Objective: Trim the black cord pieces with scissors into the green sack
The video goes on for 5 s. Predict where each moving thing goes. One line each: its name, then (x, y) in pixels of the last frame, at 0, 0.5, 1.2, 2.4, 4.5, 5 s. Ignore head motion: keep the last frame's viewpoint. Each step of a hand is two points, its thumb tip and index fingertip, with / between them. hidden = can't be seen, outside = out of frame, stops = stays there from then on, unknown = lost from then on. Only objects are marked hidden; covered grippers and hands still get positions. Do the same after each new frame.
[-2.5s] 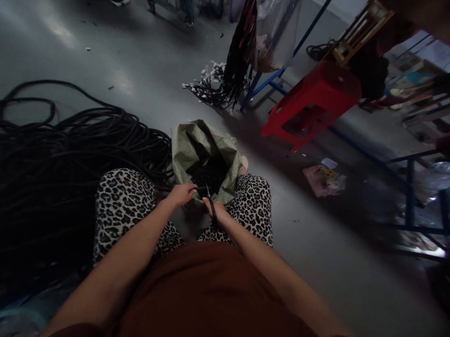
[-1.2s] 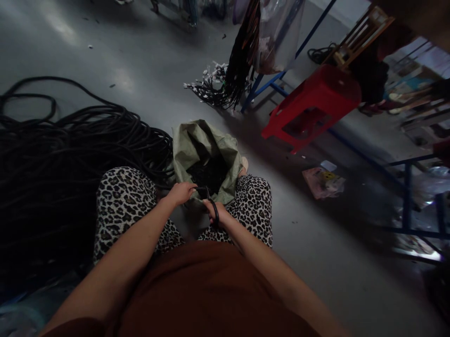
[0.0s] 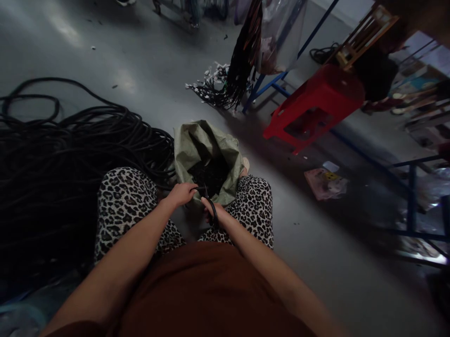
black-handled scissors: (211, 205) (211, 205) (212, 205) (213, 206) (206, 182) (213, 199)
black cord bunch: (200, 190) (201, 191) (202, 191) (201, 192) (196, 178) (203, 188)
right hand: (202, 198)/(204, 211) (202, 198)/(203, 211) (202, 197)/(204, 211) (205, 200)/(205, 210) (202, 183)/(210, 185) (205, 195)/(207, 205)

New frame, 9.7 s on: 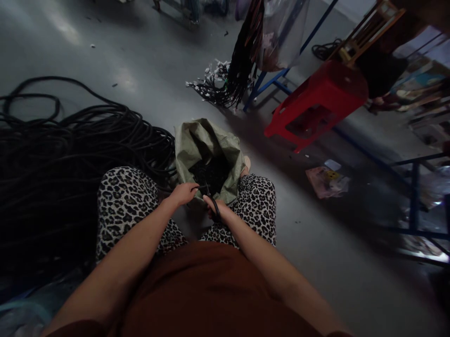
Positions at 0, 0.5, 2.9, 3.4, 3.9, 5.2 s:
right hand: (204, 195)/(207, 208) (203, 195)/(207, 207) (207, 206)/(208, 212) (208, 203)/(209, 211) (204, 198)/(207, 210) (203, 198)/(206, 211)

